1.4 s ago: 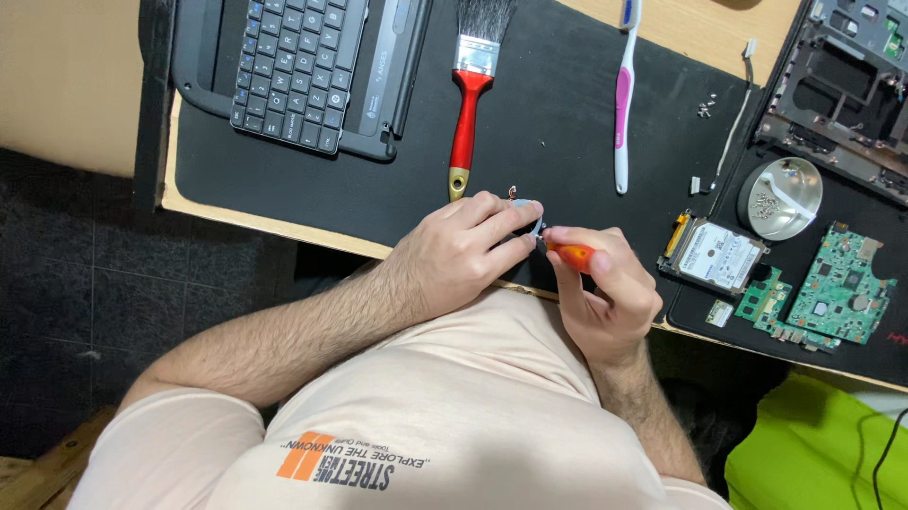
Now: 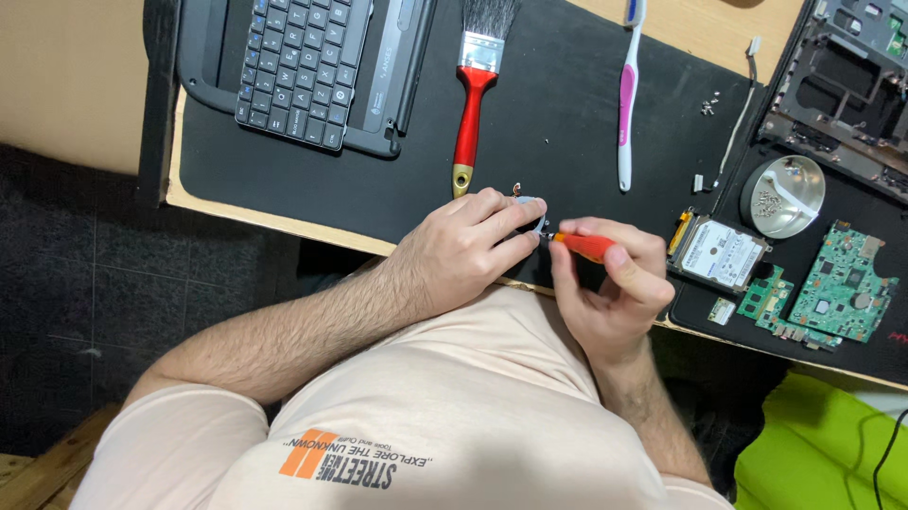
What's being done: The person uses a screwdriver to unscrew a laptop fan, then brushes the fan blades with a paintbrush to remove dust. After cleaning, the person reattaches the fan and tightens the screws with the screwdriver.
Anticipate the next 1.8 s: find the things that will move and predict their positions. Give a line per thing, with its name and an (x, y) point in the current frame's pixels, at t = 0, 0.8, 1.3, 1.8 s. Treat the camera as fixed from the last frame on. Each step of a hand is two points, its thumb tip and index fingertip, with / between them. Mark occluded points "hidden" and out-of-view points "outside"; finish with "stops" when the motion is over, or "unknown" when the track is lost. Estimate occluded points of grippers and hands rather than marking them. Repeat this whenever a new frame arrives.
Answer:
orange-handled screwdriver: (585, 246) (587, 250) (601, 251) (603, 250)
left hand: (528, 233)/(529, 236) (530, 236)/(530, 235) (531, 251)/(537, 236) (528, 253)/(541, 233)
right hand: (559, 241)/(610, 247) (563, 246)/(623, 256) (575, 244)/(644, 258) (575, 242)/(642, 257)

